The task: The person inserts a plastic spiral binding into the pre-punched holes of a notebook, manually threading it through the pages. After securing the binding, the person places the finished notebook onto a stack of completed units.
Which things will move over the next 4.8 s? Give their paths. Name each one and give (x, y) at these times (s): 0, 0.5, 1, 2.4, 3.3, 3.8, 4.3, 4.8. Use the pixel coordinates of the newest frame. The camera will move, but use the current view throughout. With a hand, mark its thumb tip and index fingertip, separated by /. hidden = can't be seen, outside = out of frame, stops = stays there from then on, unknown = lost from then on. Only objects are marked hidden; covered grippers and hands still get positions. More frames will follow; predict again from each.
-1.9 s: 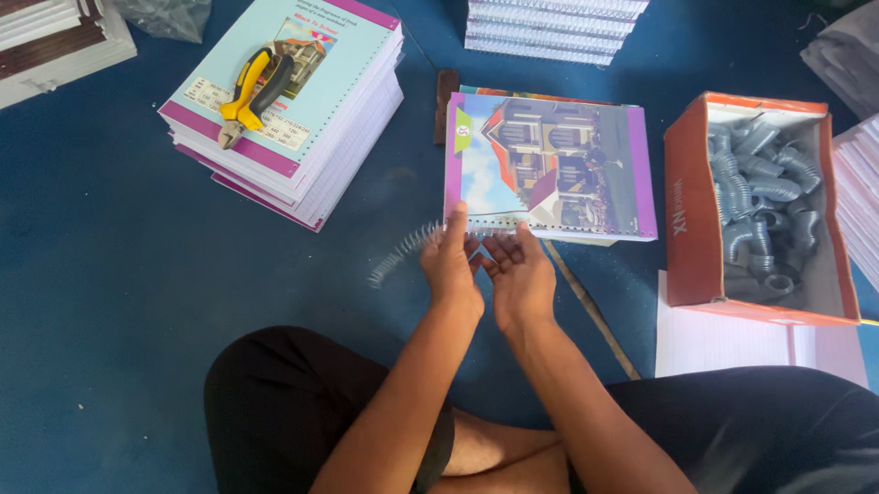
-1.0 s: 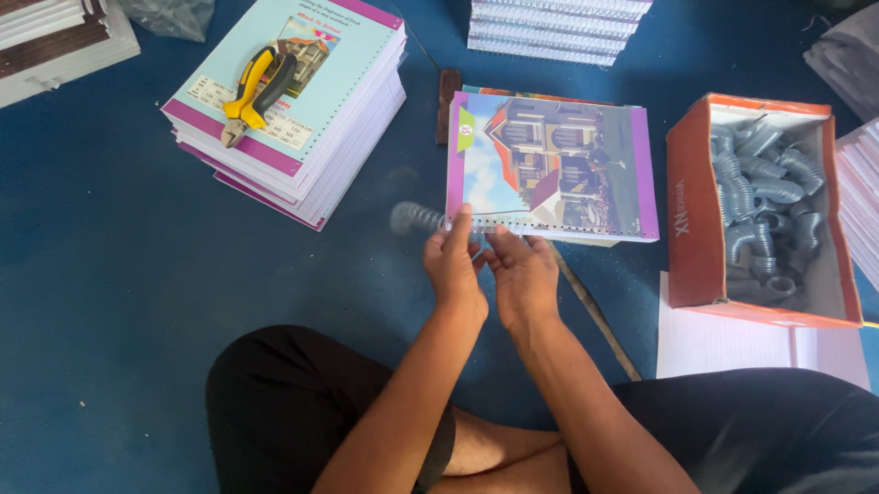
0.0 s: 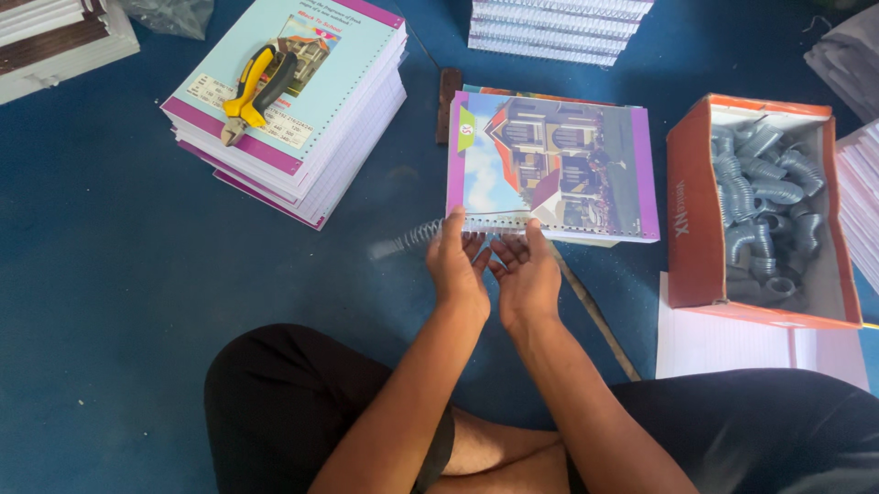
clear plastic spiral coil: (442, 228) (444, 229) (445, 226) (445, 228) (451, 230) (455, 227) (461, 223) (452, 225)
left hand: (458, 214)/(463, 218) (471, 214)/(469, 223) (461, 211)/(457, 215) (464, 208)/(467, 215) (474, 222)/(459, 212) (474, 214)/(450, 213) (482, 213)/(458, 218) (467, 210)/(452, 209)
right hand: (537, 224)/(515, 225) (541, 216)/(512, 237) (519, 222)/(518, 220) (541, 221)/(519, 225) (542, 218)/(520, 225) (523, 226)/(515, 221) (527, 225)/(518, 222) (555, 227)/(526, 220)

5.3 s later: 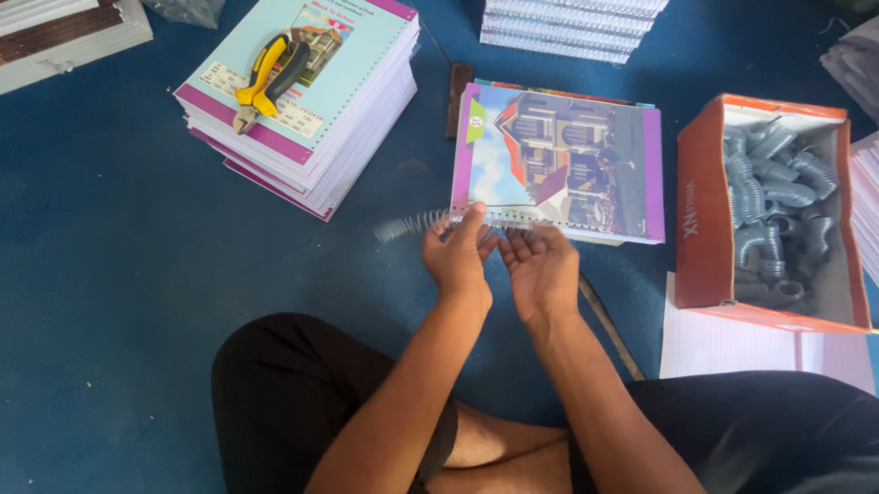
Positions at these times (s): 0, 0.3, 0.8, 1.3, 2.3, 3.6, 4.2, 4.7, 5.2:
clear plastic spiral coil: (457, 222) (460, 222) (464, 222) (473, 225) (468, 219) (478, 225) stops
left hand: (478, 209)/(458, 214) (482, 214)/(466, 204) (478, 214)/(460, 208) (477, 210)/(467, 208) (454, 209)/(456, 205) (469, 211)/(461, 205) stops
right hand: (543, 221)/(530, 212) (538, 212)/(523, 221) (540, 217)/(525, 230) (543, 220)/(531, 236) (531, 225)/(523, 224) (558, 224)/(531, 228) (552, 218)/(524, 235) (557, 211)/(528, 224) (559, 222)/(533, 223)

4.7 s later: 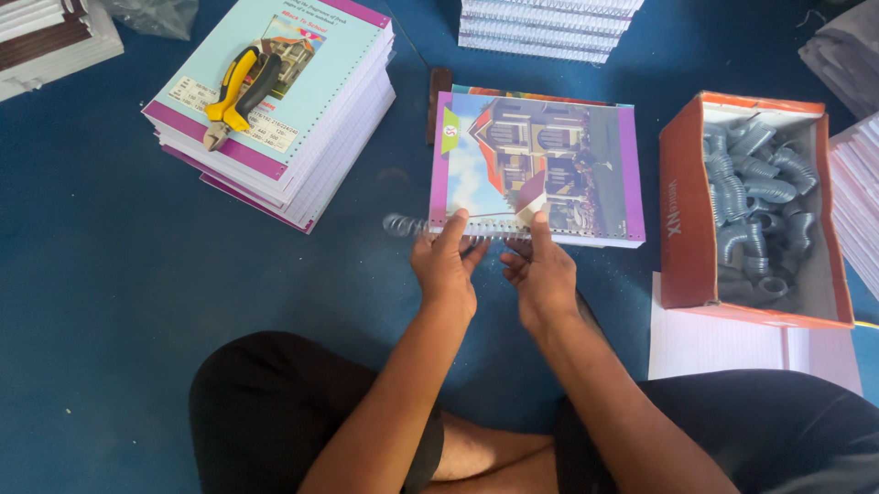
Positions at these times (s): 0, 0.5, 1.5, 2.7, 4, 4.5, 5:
left hand: (460, 214)/(453, 213) (458, 216)/(452, 210) (445, 219)/(447, 209) (455, 229)/(433, 226) (448, 223)/(433, 221) (460, 214)/(453, 223) (469, 219)/(440, 228)
right hand: (544, 217)/(516, 230) (546, 228)/(520, 228) (546, 225)/(524, 236) (530, 224)/(516, 231) (554, 231)/(528, 234) (556, 228)/(530, 226) (529, 233)/(528, 222)

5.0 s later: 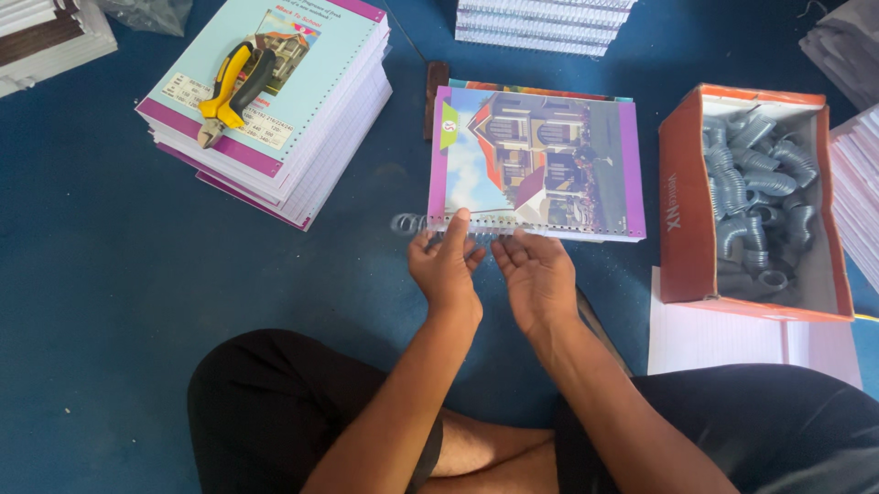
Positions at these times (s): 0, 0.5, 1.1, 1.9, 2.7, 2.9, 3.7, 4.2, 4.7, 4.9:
left hand: (464, 215)/(436, 224) (450, 213)/(425, 223) (449, 216)/(433, 226) (436, 220)/(431, 215) (457, 218)/(425, 217) (448, 212)/(428, 223) (447, 218)/(428, 224) (442, 216)/(440, 208) (439, 211)/(436, 214) (450, 217)/(435, 224)
right hand: (525, 229)/(524, 218) (519, 230)/(520, 222) (521, 232)/(514, 230) (558, 223)/(530, 230) (548, 221)/(523, 226) (526, 224)/(524, 222) (519, 232)/(513, 227) (524, 237)/(515, 226) (519, 220)/(513, 229) (526, 229)/(515, 227)

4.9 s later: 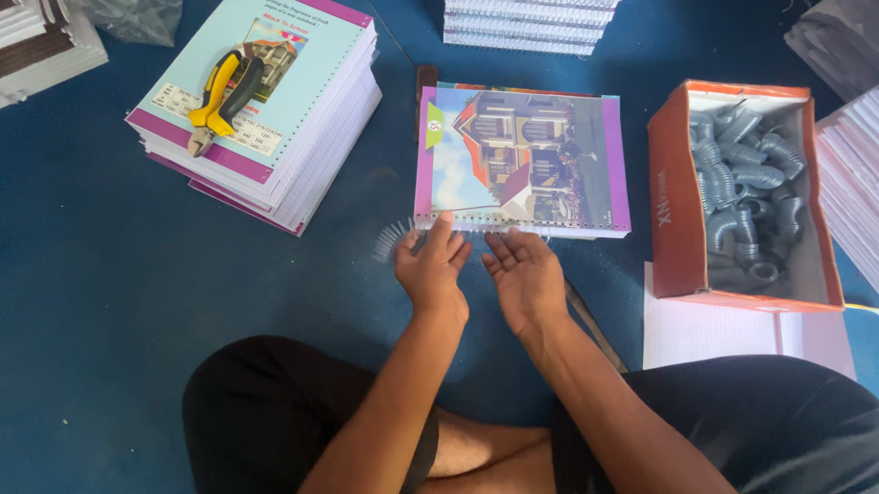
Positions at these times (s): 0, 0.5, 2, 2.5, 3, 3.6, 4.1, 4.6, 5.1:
left hand: (444, 218)/(429, 226) (422, 202)/(431, 214) (415, 217)/(421, 211) (433, 198)/(435, 211) (439, 222)/(431, 219) (434, 230)/(438, 219) (434, 229)/(438, 220) (438, 213)/(442, 228) (429, 215)/(423, 209)
right hand: (519, 229)/(509, 227) (542, 225)/(522, 228) (542, 228)/(524, 227) (547, 219)/(519, 220) (545, 224)/(524, 219) (545, 223)/(523, 226) (547, 231)/(521, 228) (532, 224)/(521, 214) (521, 234)/(511, 229)

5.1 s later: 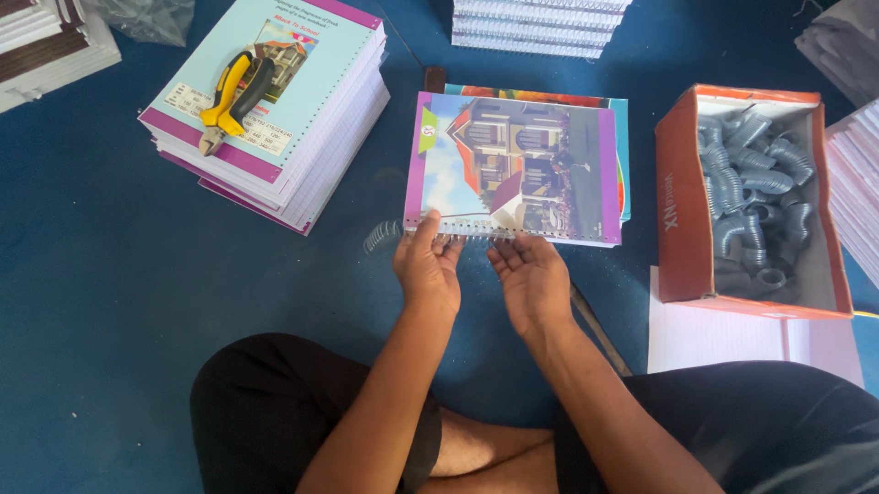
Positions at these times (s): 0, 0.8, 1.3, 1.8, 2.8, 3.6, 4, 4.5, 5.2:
left hand: (433, 214)/(428, 207) (419, 213)/(433, 211) (419, 213)/(436, 216) (424, 204)/(438, 212) (440, 215)/(446, 221) (436, 210)/(446, 211) (438, 206)/(447, 218) (430, 221)/(438, 216) (432, 220)/(438, 216)
right hand: (525, 233)/(515, 228) (507, 228)/(509, 226) (508, 225)/(504, 226) (551, 229)/(520, 225) (520, 231)/(512, 224) (521, 224)/(508, 234) (557, 231)/(527, 224) (559, 221)/(526, 236) (546, 224)/(527, 226)

